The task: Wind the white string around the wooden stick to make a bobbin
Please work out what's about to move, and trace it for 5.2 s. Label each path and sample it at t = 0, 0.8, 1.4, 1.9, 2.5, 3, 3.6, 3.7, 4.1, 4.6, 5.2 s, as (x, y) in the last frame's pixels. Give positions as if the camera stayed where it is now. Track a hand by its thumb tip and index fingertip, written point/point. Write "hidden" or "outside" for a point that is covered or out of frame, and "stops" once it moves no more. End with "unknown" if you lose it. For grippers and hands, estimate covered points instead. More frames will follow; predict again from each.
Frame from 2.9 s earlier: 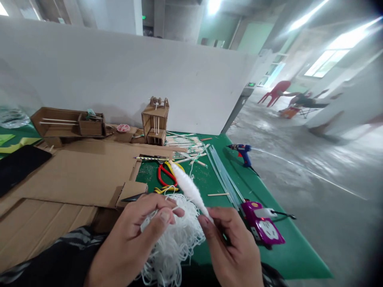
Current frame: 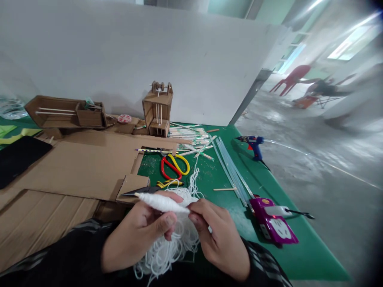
wooden stick wound with white string: (164, 203) (158, 206) (162, 204) (159, 203) (169, 189) (159, 200) (156, 200) (158, 198) (156, 196) (156, 200) (155, 203)
left hand: (178, 211)/(180, 203) (180, 215)/(183, 209) (178, 216)/(180, 209) (179, 213)/(180, 208) (179, 214)/(177, 225) (179, 209)/(179, 215) (178, 208)/(179, 205) (177, 208)/(179, 205) (173, 205)/(176, 200) (173, 208)/(174, 201) (175, 212)/(175, 206)
right hand: (193, 214)/(187, 215) (188, 216)/(183, 221) (188, 219)/(187, 214) (186, 218)/(186, 215) (191, 208)/(187, 209) (187, 218)/(184, 218) (188, 213)/(184, 214) (187, 214)/(185, 212) (188, 211)/(186, 209) (193, 212)/(189, 216) (191, 220)/(188, 215)

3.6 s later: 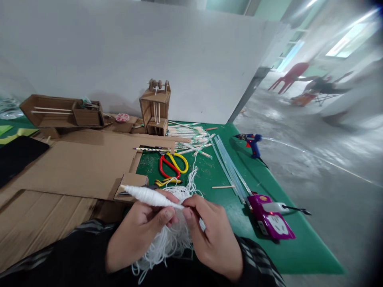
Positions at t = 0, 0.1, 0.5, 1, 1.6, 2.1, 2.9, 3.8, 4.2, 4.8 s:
wooden stick wound with white string: (154, 198) (155, 196) (154, 194) (153, 198) (153, 201) (149, 204) (147, 207) (147, 209) (149, 205) (151, 202)
left hand: (175, 206)/(177, 203) (175, 205)/(177, 202) (170, 203)/(173, 197) (171, 206)/(172, 198) (172, 209)/(173, 203) (175, 212)/(175, 207) (176, 212)/(176, 208) (176, 216)/(175, 207) (171, 216)/(174, 204) (162, 202)/(166, 201)
right hand: (185, 210)/(182, 212) (184, 211)/(183, 209) (185, 209)/(184, 207) (190, 209)/(186, 213) (189, 217)/(186, 212) (190, 215)/(186, 212) (191, 214)/(188, 216) (195, 214)/(191, 222) stops

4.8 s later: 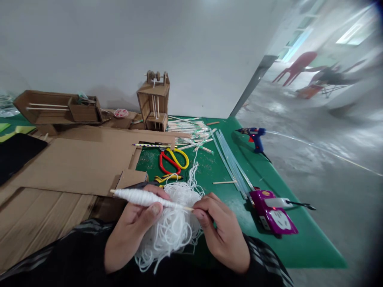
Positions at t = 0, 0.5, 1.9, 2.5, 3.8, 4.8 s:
wooden stick wound with white string: (150, 199) (155, 210) hidden (212, 107) (191, 110) (191, 110)
loose pile of white string: (172, 223) (172, 223) (231, 11) (208, 112) (188, 117) (188, 117)
yellow and black pliers: (148, 184) (148, 184) (148, 184) (148, 184) (152, 186) (188, 169)
small cardboard box: (130, 180) (130, 180) (130, 180) (130, 180) (130, 186) (153, 181)
left hand: (161, 200)/(165, 198) (157, 235)/(162, 194) outside (204, 115)/(205, 109) (123, 200)/(135, 169) (146, 196)/(149, 161)
right hand: (196, 212)/(193, 217) (197, 212)/(196, 221) (233, 204)/(221, 199) (232, 205)/(220, 201) (172, 198)/(167, 173) (188, 179)/(195, 170)

